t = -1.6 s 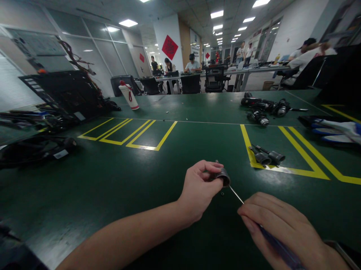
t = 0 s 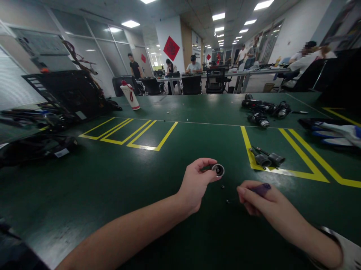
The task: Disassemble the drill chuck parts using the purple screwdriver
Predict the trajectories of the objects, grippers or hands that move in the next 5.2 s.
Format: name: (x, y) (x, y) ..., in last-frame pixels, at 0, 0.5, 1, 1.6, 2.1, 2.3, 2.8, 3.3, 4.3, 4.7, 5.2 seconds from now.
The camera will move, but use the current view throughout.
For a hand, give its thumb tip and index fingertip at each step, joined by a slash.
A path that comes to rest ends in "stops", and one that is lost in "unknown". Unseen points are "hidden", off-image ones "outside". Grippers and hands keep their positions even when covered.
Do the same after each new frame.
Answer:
purple screwdriver: (253, 192) (273, 202) (265, 218) (260, 229) (264, 222) (266, 211) (264, 208) (256, 216) (266, 226) (256, 184) (257, 185)
cylindrical metal chuck part with shaft: (217, 171) (220, 174) (222, 179) (223, 181) (222, 181) (222, 179) (219, 176) (220, 178) (216, 176) (213, 165) (215, 165)
left hand: (219, 173)/(218, 163) (220, 174)/(222, 164) (228, 181)/(228, 170) (227, 182)/(229, 173) (227, 183)/(228, 173) (225, 183)/(226, 172) (224, 179)/(223, 166) (224, 179)/(224, 170) (218, 175)/(219, 167) (215, 171)/(213, 157) (215, 168)/(215, 158)
right hand: (235, 188)/(240, 205) (254, 198)/(249, 206) (249, 210)/(240, 212) (245, 221)/(234, 217) (248, 216)/(240, 219) (246, 204)/(245, 214) (245, 202)/(240, 208) (243, 213)/(233, 210) (245, 214)/(239, 217) (245, 177)/(243, 191) (238, 179)/(244, 195)

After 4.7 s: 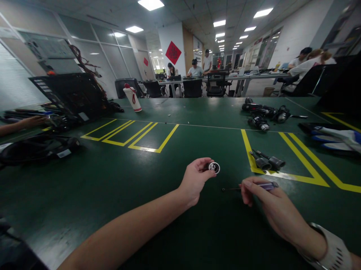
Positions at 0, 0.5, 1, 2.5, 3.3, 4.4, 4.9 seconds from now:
purple screwdriver: (256, 187) (257, 187) (255, 182) (256, 219) (235, 199) (265, 196) (254, 208)
cylindrical metal chuck part with shaft: (213, 167) (215, 167) (214, 169) (221, 183) (187, 142) (219, 172) (222, 184)
left hand: (215, 173)/(213, 160) (216, 170)/(216, 161) (215, 171)/(215, 161) (222, 181)/(225, 176) (187, 143)/(191, 141) (229, 182)/(222, 172) (226, 189)/(224, 186)
right hand: (245, 180)/(243, 193) (239, 181)/(244, 198) (253, 173)/(253, 188) (245, 216)/(234, 210) (229, 201)/(220, 193) (257, 196)/(248, 192) (244, 204)/(241, 210)

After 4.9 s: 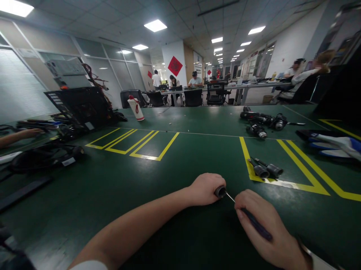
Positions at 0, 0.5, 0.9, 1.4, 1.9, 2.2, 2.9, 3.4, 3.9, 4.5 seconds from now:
purple screwdriver: (249, 215) (255, 199) (254, 200) (248, 198) (247, 194) (247, 199) (246, 197) (245, 194) (248, 196) (248, 195)
cylindrical metal chuck part with shaft: (220, 192) (218, 188) (219, 190) (215, 184) (215, 182) (216, 183) (214, 179) (213, 179) (215, 183) (217, 187)
left hand: (224, 197)/(222, 194) (225, 196)/(222, 192) (226, 196)/(222, 192) (225, 192)/(220, 187) (226, 190)/(219, 186) (221, 188)/(219, 186) (218, 186)/(216, 183) (217, 185)/(216, 182) (219, 188)/(218, 186) (220, 192)/(220, 188)
right hand: (239, 212)/(237, 218) (244, 196)/(240, 203) (242, 197)/(241, 207) (238, 194)/(234, 200) (239, 188)/(234, 194) (237, 195)/(233, 201) (236, 194)/(231, 198) (236, 191)/(230, 194) (239, 192)/(233, 196) (240, 190)/(234, 197)

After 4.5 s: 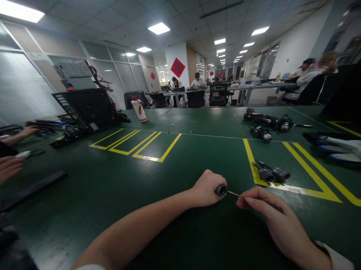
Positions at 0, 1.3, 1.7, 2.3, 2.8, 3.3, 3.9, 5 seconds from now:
cylindrical metal chuck part with shaft: (221, 191) (220, 190) (220, 187) stops

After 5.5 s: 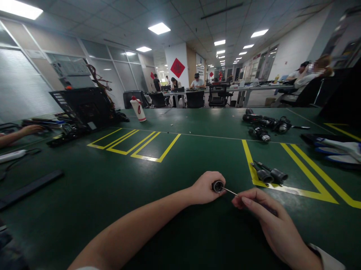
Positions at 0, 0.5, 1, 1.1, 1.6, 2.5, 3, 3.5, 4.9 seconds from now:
purple screwdriver: (252, 201) (249, 199) (251, 207) (251, 208) (247, 206) (259, 197) (285, 181) (321, 171) (324, 156)
cylindrical metal chuck part with shaft: (217, 186) (218, 187) (217, 185) (215, 182) (210, 174) (227, 190) (261, 178) (312, 172) (298, 173)
cylindrical metal chuck part with shaft: (263, 175) (263, 175) (263, 175) (263, 175) (263, 175) (263, 175) (267, 176) (270, 177) (223, 195)
left hand: (227, 195)/(223, 190) (226, 196)/(223, 192) (228, 194)/(223, 188) (228, 191)/(222, 185) (225, 182)/(218, 176) (236, 200)/(232, 178) (253, 192)/(249, 158) (282, 187)/(276, 172) (223, 216)/(236, 206)
right hand: (242, 197)/(236, 202) (243, 194)/(239, 200) (239, 205)/(235, 207) (240, 206)/(234, 206) (238, 209)/(231, 202) (237, 202)/(242, 191) (261, 182)/(268, 175) (301, 170)/(310, 167) (300, 166)/(320, 145)

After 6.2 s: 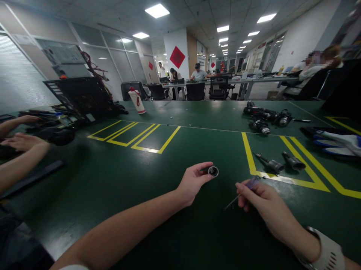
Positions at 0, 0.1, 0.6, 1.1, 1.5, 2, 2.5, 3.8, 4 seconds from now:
purple screwdriver: (244, 191) (241, 191) (247, 198) (242, 206) (239, 211) (258, 192) (250, 189) (246, 196) (246, 199)
cylindrical metal chuck part with shaft: (212, 172) (212, 172) (213, 177) (212, 179) (211, 180) (211, 177) (213, 176) (213, 180) (213, 180)
left hand: (213, 177)/(213, 163) (213, 177)/(213, 163) (215, 181)/(215, 168) (216, 182)/(216, 173) (215, 181)/(215, 174) (213, 180)/(213, 171) (214, 180)/(213, 167) (215, 179)/(218, 170) (215, 178)/(218, 171)
right hand: (235, 183)/(235, 195) (237, 181)/(235, 190) (239, 199)/(230, 191) (234, 207)/(225, 195) (234, 210)/(222, 199) (247, 187)/(247, 200) (239, 186)/(240, 198) (237, 196)/(228, 191) (237, 200)/(228, 192)

